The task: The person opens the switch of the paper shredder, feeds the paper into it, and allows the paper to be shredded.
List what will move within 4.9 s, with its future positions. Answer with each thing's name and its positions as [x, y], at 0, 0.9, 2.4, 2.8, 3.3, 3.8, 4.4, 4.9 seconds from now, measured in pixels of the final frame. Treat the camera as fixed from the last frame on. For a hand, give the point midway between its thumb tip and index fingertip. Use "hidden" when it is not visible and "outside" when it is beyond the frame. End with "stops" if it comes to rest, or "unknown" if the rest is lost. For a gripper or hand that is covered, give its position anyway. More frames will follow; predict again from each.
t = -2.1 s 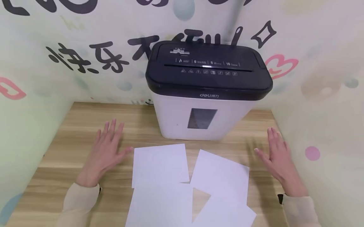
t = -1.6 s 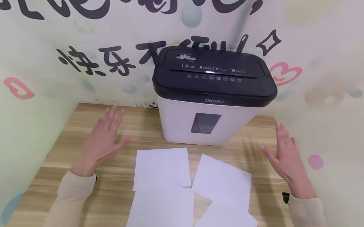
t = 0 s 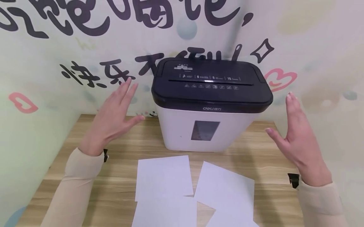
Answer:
left hand: [141, 100] [153, 82] [182, 64] [184, 64] [186, 64] [185, 64] [185, 64] [176, 65]
right hand: [277, 114] [268, 95] [247, 85] [247, 83] [246, 81] [247, 81] [248, 81] [255, 83]

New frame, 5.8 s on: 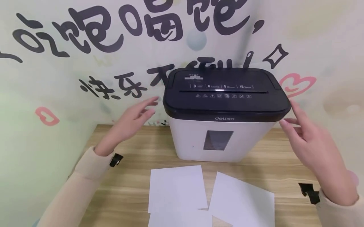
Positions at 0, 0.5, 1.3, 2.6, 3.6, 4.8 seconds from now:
white paper sheet: [242, 201] [242, 201] [242, 201] [242, 201] [242, 202] [239, 194]
left hand: [156, 103] [154, 133] [177, 157] [217, 178] [217, 171] [214, 169]
right hand: [285, 111] [291, 136] [281, 163] [266, 189] [269, 193] [270, 185]

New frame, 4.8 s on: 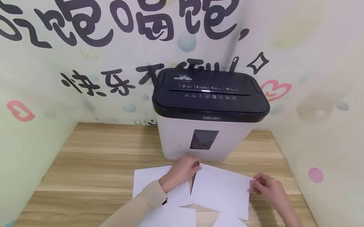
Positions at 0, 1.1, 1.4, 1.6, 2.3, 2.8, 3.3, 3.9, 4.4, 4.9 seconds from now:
white paper sheet: [222, 190] [219, 150] [214, 146] [211, 147] [215, 100] [215, 73] [217, 65] [216, 63] [217, 70] [215, 74]
left hand: [200, 168] [184, 150] [177, 146] [172, 138] [167, 92] [170, 63] [173, 57] [173, 57] [175, 67] [174, 74]
right hand: [250, 181] [254, 163] [248, 157] [255, 151] [262, 109] [261, 81] [257, 70] [257, 68] [256, 77] [251, 84]

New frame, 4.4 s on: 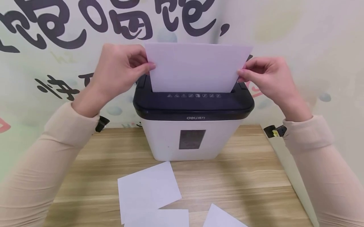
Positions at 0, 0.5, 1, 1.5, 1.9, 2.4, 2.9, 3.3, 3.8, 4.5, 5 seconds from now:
white paper sheet: [196, 69] [195, 73] [194, 76] [194, 81] [193, 86] [192, 91] hidden hidden hidden hidden hidden
left hand: [153, 66] [153, 74] [153, 80] [155, 83] [153, 82] [153, 83] [137, 85] [119, 107] [114, 130] [115, 166] [121, 184]
right hand: [238, 74] [234, 81] [232, 86] [231, 88] [230, 88] [230, 87] [248, 91] [259, 112] [245, 131] [213, 163] [190, 173]

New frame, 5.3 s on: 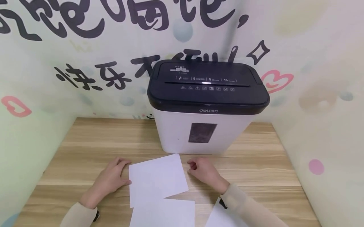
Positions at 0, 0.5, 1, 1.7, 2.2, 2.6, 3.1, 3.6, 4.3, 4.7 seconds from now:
white paper sheet: [158, 179] [158, 179] [155, 182] [160, 160] [177, 142] [193, 105] [207, 74] [214, 55] [211, 57] [213, 59]
left hand: [131, 171] [132, 173] [133, 171] [128, 157] [136, 139] [143, 98] [155, 64] [164, 49] [166, 52] [168, 54]
right hand: [188, 167] [182, 165] [179, 171] [194, 152] [219, 134] [248, 100] [263, 67] [264, 51] [257, 55] [257, 57]

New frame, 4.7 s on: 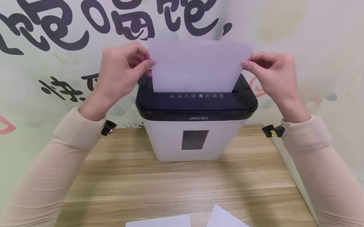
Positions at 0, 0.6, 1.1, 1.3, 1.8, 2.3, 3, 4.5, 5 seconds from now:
white paper sheet: [197, 67] [198, 78] [197, 81] [196, 83] [196, 89] hidden hidden hidden hidden
left hand: [154, 63] [156, 79] [156, 84] [155, 86] [154, 85] [119, 98] [104, 151] outside outside
right hand: [242, 63] [237, 79] [235, 86] [235, 87] [235, 86] [264, 91] [252, 139] [187, 217] [186, 220]

